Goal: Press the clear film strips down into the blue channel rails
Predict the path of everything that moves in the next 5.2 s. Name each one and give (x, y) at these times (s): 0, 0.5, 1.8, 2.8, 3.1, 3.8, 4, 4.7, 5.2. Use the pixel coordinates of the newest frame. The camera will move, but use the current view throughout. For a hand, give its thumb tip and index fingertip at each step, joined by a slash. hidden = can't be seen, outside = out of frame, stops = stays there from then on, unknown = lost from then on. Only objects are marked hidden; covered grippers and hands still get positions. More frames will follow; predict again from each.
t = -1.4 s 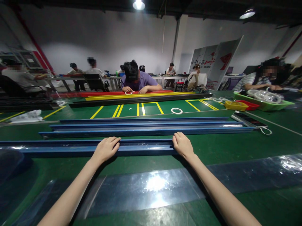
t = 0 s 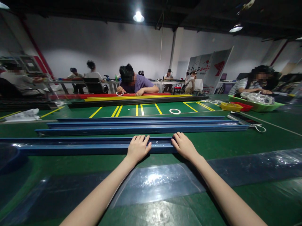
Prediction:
clear film strip: (91, 146) (91, 145) (92, 142) (89, 141) (91, 140) (94, 132) (95, 132) (96, 132) (95, 136)
left hand: (150, 142)/(150, 136) (160, 172)/(156, 163) (150, 169)/(148, 165) (137, 147)/(131, 148) (119, 142)/(115, 144) (106, 126)/(103, 128) (103, 125)/(103, 127) (106, 126)/(105, 128) (102, 128)/(103, 127)
right hand: (172, 139)/(173, 140) (172, 139)/(173, 139) (173, 137)/(172, 132) (178, 135)/(181, 138) (186, 131)/(187, 132) (180, 135)/(179, 132) (176, 136)/(175, 128) (171, 140)/(169, 134) (168, 142)/(167, 135)

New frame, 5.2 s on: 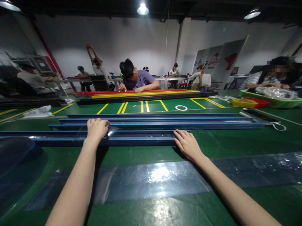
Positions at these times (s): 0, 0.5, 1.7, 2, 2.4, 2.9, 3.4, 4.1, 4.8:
left hand: (109, 124)/(109, 124) (144, 131)/(143, 128) unknown

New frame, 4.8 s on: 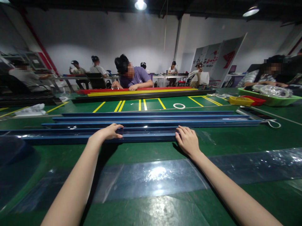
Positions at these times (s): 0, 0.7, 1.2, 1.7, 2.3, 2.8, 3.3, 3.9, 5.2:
left hand: (121, 136)/(123, 127) (146, 131)/(145, 125) (146, 134)/(146, 128) (125, 136)/(126, 128) (147, 132)/(148, 123) (147, 135)/(147, 128) unknown
right hand: (176, 133)/(176, 130) (176, 133)/(176, 130) (175, 134)/(175, 129) (177, 133)/(177, 129) (177, 133)/(177, 130) (176, 133)/(176, 129) (176, 133)/(176, 130) (176, 133)/(176, 130) (190, 125)/(189, 130)

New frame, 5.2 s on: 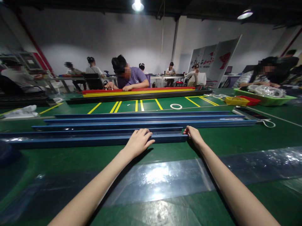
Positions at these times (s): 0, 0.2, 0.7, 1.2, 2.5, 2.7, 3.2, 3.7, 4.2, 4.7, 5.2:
left hand: (153, 140)/(152, 135) (155, 142)/(154, 135) (154, 141)/(159, 134) (154, 139)/(156, 133) (152, 138)/(151, 137) (152, 138)/(151, 138) (152, 138)/(151, 137) (152, 138)/(151, 139) (152, 137)/(151, 137) (149, 139)/(157, 131) (150, 141)/(158, 135)
right hand: (187, 126)/(185, 131) (186, 126)/(185, 131) (184, 129)/(185, 133) (183, 131)/(186, 134) (186, 132)/(181, 134) (186, 131)/(184, 132) (187, 133)/(182, 134) (190, 133)/(187, 135) (189, 131)/(186, 135) (184, 131)/(183, 128) (183, 130)/(185, 129)

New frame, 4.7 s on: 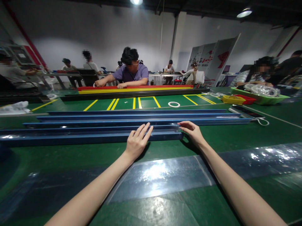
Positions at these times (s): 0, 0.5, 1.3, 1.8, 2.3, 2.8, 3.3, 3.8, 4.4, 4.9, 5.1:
left hand: (146, 136)/(154, 128) (147, 138)/(155, 132) (153, 138)/(154, 133) (152, 139)/(154, 133) stops
right hand: (181, 128)/(180, 125) (180, 127)/(182, 127) (180, 127)/(182, 127) (180, 127)/(183, 132) (180, 128)/(183, 133) (180, 128)/(181, 130) (181, 130)/(181, 130) (180, 130)/(181, 131) stops

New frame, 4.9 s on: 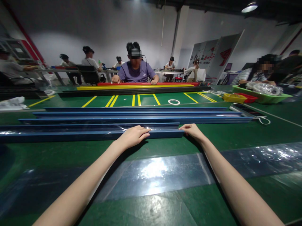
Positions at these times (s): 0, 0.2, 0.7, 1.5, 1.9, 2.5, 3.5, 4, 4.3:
clear film strip: (86, 130) (86, 130) (86, 129) (87, 129) (86, 130) (86, 130) (83, 129) (80, 131) (81, 130)
left hand: (149, 134)/(151, 131) (149, 135)/(151, 131) (149, 134)/(151, 131) (149, 131)/(146, 132) (145, 134)/(144, 131) (145, 134)/(142, 134) stops
right hand: (180, 130)/(179, 131) (180, 129)/(179, 131) (179, 129)/(179, 130) (179, 129)/(179, 130) (179, 129)/(179, 131) (179, 129)/(179, 131) (182, 124)/(180, 128) (166, 124)/(169, 131) (156, 124)/(160, 130)

